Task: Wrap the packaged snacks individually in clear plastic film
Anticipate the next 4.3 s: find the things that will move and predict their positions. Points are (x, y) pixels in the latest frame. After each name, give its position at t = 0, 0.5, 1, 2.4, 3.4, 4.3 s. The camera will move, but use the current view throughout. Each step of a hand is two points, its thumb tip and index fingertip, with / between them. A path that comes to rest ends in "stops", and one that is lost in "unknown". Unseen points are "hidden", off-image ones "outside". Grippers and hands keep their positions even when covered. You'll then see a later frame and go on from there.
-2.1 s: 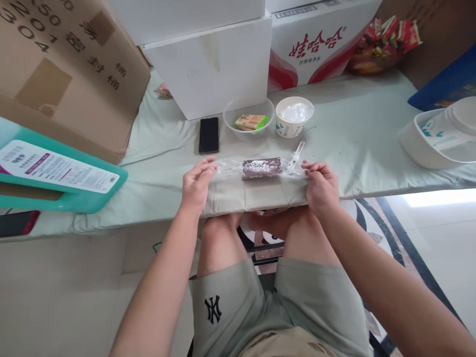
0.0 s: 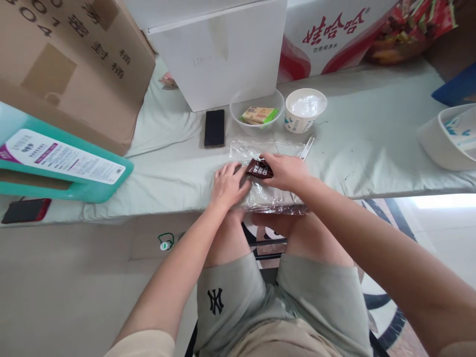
clear plastic film: (266, 183) (268, 186) (266, 186) (263, 179) (251, 176) (264, 178)
bunch of dark brown snack packets: (263, 170) (269, 167) (262, 167) (252, 105) stops
left hand: (248, 180)/(249, 168) (248, 181)/(249, 166) (248, 181)/(250, 167) (245, 181)/(248, 168) (200, 161)/(199, 165) (229, 178)/(231, 186)
right hand: (261, 179)/(261, 163) (270, 171)/(270, 157) (260, 181)/(260, 158) (286, 189)/(280, 177) (274, 202)/(268, 201) (313, 187)/(315, 186)

